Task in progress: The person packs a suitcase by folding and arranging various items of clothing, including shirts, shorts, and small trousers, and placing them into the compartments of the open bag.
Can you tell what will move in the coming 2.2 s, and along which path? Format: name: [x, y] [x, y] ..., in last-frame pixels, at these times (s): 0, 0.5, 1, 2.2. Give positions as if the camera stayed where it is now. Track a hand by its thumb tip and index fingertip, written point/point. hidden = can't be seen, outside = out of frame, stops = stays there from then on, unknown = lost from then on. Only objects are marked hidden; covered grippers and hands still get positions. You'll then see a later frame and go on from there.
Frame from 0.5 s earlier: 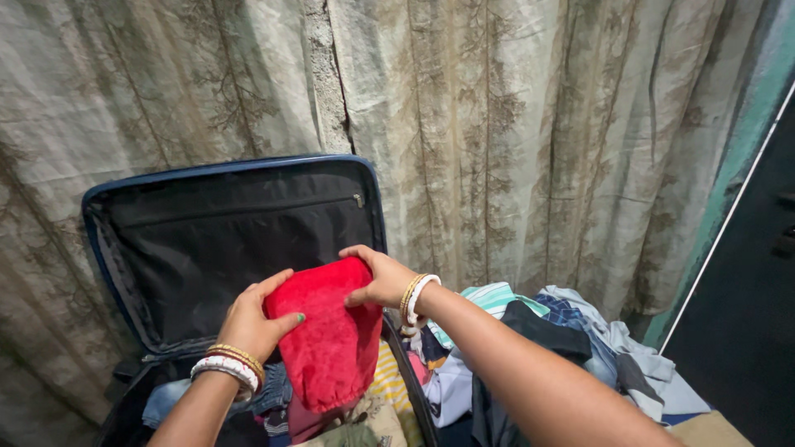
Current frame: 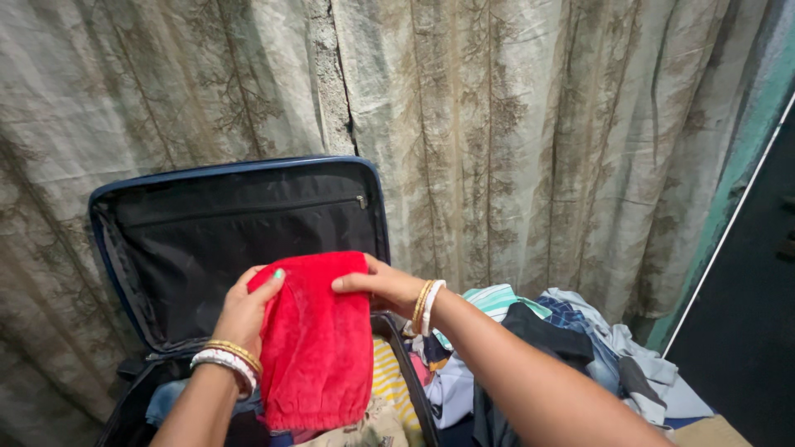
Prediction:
red velvet trousers: [316, 335] [334, 304] [343, 357] [309, 361]
left hand: [280, 274]/[284, 271] [338, 307]/[325, 288] [330, 358]/[336, 336] [291, 364]/[290, 350]
right hand: [337, 285]/[332, 273] [338, 277]/[344, 292] [345, 363]/[347, 338] [324, 375]/[318, 366]

